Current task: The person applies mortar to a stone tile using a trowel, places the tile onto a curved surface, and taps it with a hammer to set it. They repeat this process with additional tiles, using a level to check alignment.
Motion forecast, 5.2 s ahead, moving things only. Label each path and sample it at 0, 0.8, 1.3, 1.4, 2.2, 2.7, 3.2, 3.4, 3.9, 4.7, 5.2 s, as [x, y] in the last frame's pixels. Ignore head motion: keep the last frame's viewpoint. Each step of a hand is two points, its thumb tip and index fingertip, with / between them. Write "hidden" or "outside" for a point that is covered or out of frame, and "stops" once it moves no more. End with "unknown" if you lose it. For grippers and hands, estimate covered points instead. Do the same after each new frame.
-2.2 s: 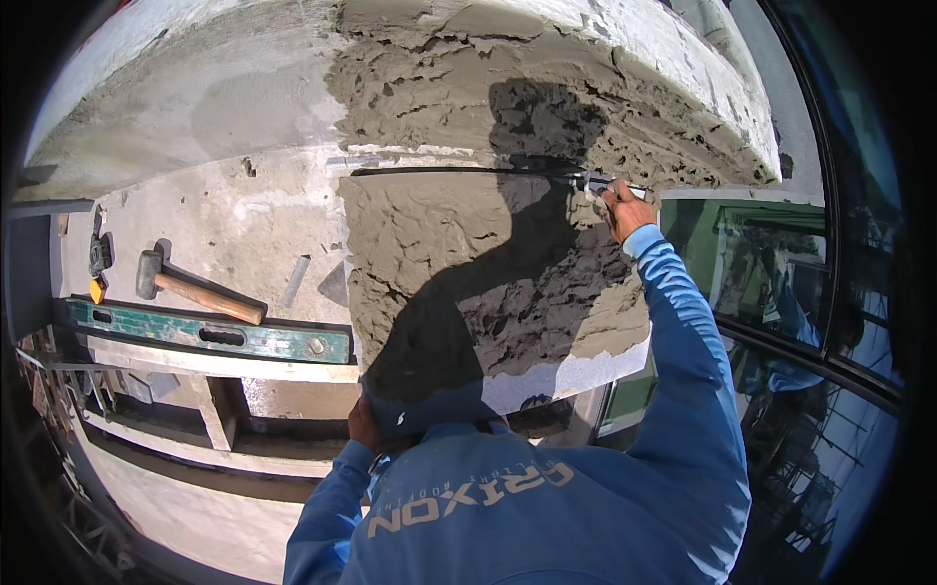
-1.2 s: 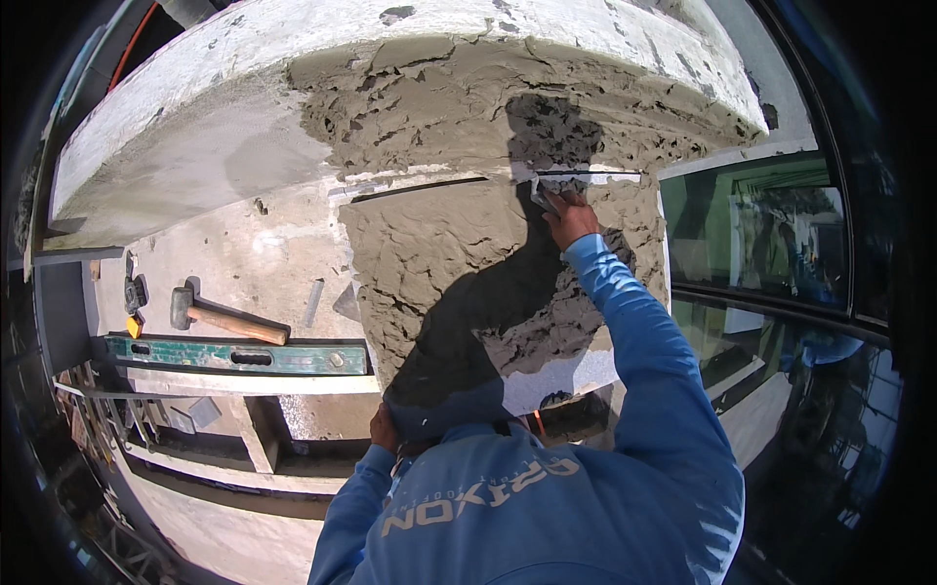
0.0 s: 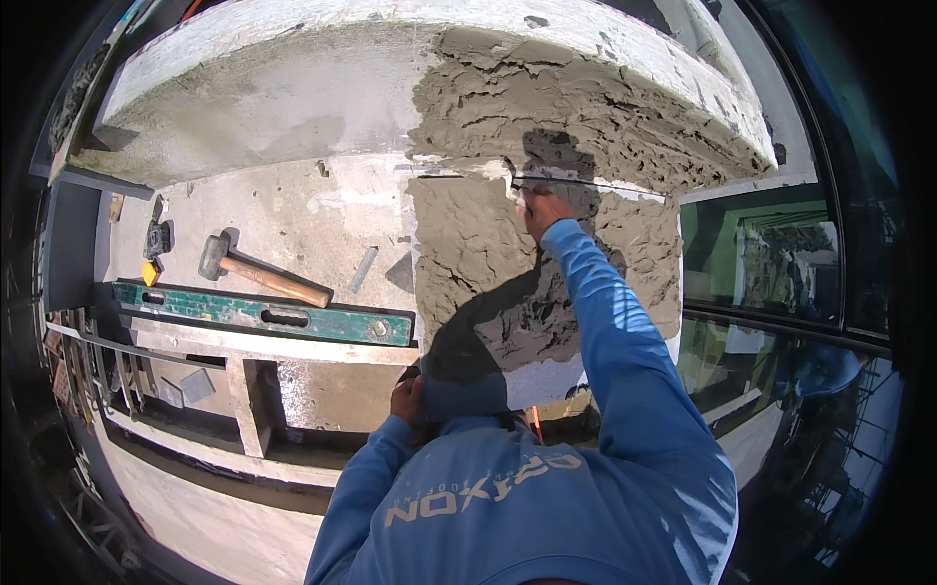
metal pointed trowel: [505, 177] [490, 130] [645, 226] [664, 283] [569, 405] [537, 390] [607, 409] [632, 344] [614, 195] [597, 180] [600, 139]
large mortar-coated stone tile: [542, 287] [538, 285] [533, 292] [528, 293] [539, 287] [537, 281] [545, 287] [541, 288] [522, 288] stops
left hand: [417, 378]/[421, 383] [394, 386]/[400, 393] [386, 385]/[391, 394] [386, 384]/[390, 392] [393, 370]/[396, 380] [392, 356]/[397, 361] [407, 365]/[411, 371] [412, 367]/[417, 373] [410, 382]/[410, 386] [400, 387]/[401, 391] [403, 385]/[403, 385]
right hand: [521, 208]/[527, 193] [510, 170]/[519, 150] [633, 244]/[653, 227] [656, 295]/[673, 279] [545, 431]/[554, 434] [541, 417]/[533, 420] [602, 432]/[590, 437] [623, 390]/[626, 388] [611, 221]/[618, 211] [615, 210]/[622, 206] [619, 175]/[628, 168]

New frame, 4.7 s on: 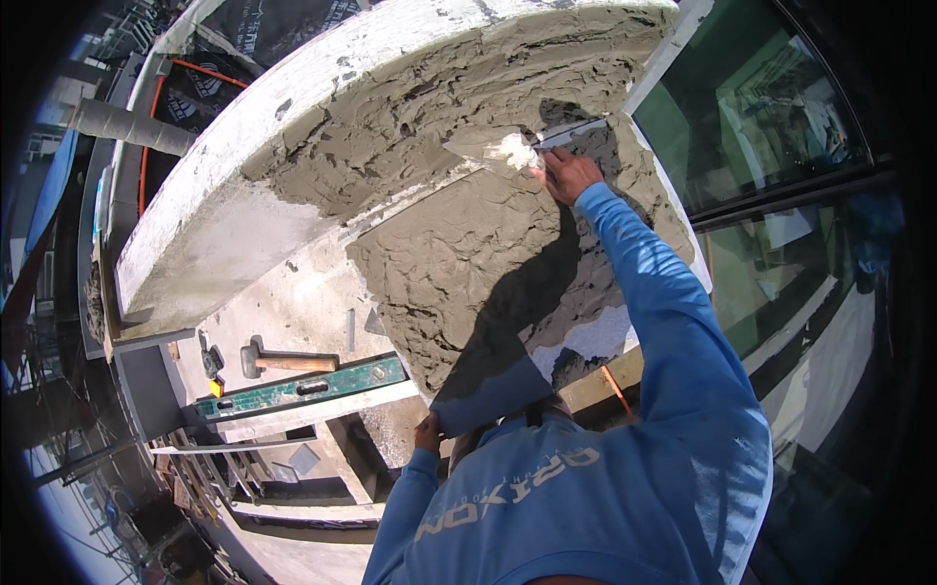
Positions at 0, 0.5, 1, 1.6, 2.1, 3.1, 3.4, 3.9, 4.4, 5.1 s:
metal pointed trowel: [501, 152] [462, 119] [376, 115] [281, 149] [239, 139] [361, 126] [399, 139] [394, 76] [587, 98] [648, 261]
large mortar-coated stone tile: [524, 272] [518, 278] [524, 274] [525, 266] [513, 270] [509, 278] [521, 272] [499, 278] [512, 275] [523, 272]
left hand: [431, 412]/[440, 414] [436, 409]/[442, 408] [439, 406]/[448, 409] [448, 403]/[456, 408] [452, 402]/[461, 400] [453, 400]/[458, 400] [454, 397]/[460, 399] [440, 404]/[448, 402] [440, 405]/[449, 404] [431, 411]/[441, 411]
right hand: [535, 170]/[545, 159] [498, 140]/[514, 124] [419, 132]/[443, 114] [294, 143]/[309, 105] [221, 138]/[237, 84] [388, 146]/[417, 122] [421, 160]/[460, 147] [438, 79]/[490, 72] [612, 145]/[632, 160] [648, 277]/[661, 281]

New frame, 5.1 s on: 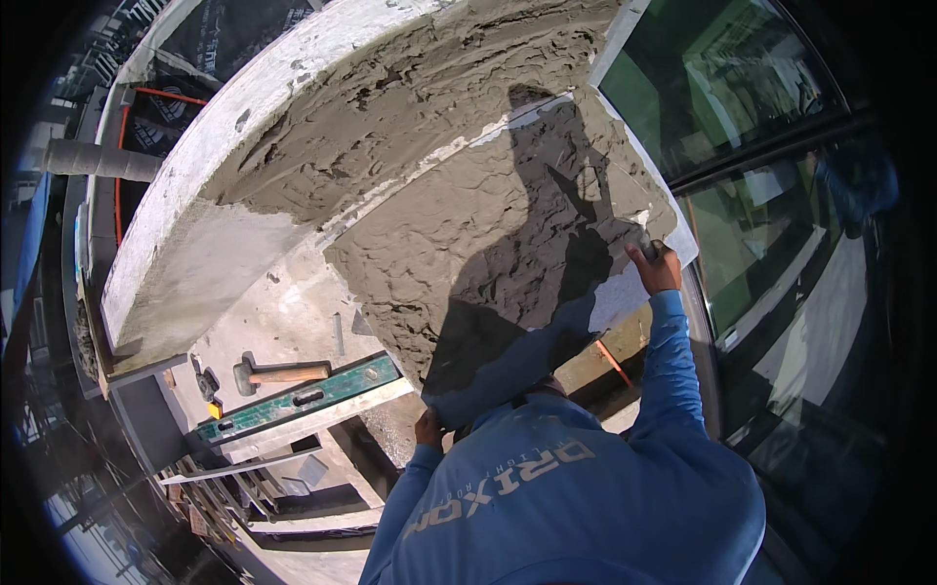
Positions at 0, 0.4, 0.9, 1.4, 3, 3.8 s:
metal pointed trowel: [630, 230] [631, 223] [509, 151] [353, 344] [303, 351] [303, 351]
large mortar-coated stone tile: [505, 256] [509, 256] [513, 263] [509, 254] [518, 242] [522, 243]
left hand: [429, 406]/[440, 405] [430, 407]/[438, 406] [441, 406]/[447, 404] [455, 399]/[463, 400] [404, 406]/[399, 410] [389, 415]/[381, 415]
right hand: [632, 246]/[645, 249] [636, 244]/[641, 240] [525, 182]/[533, 162] [385, 371]/[399, 353] [689, 252]/[702, 253] [681, 233]/[680, 239]

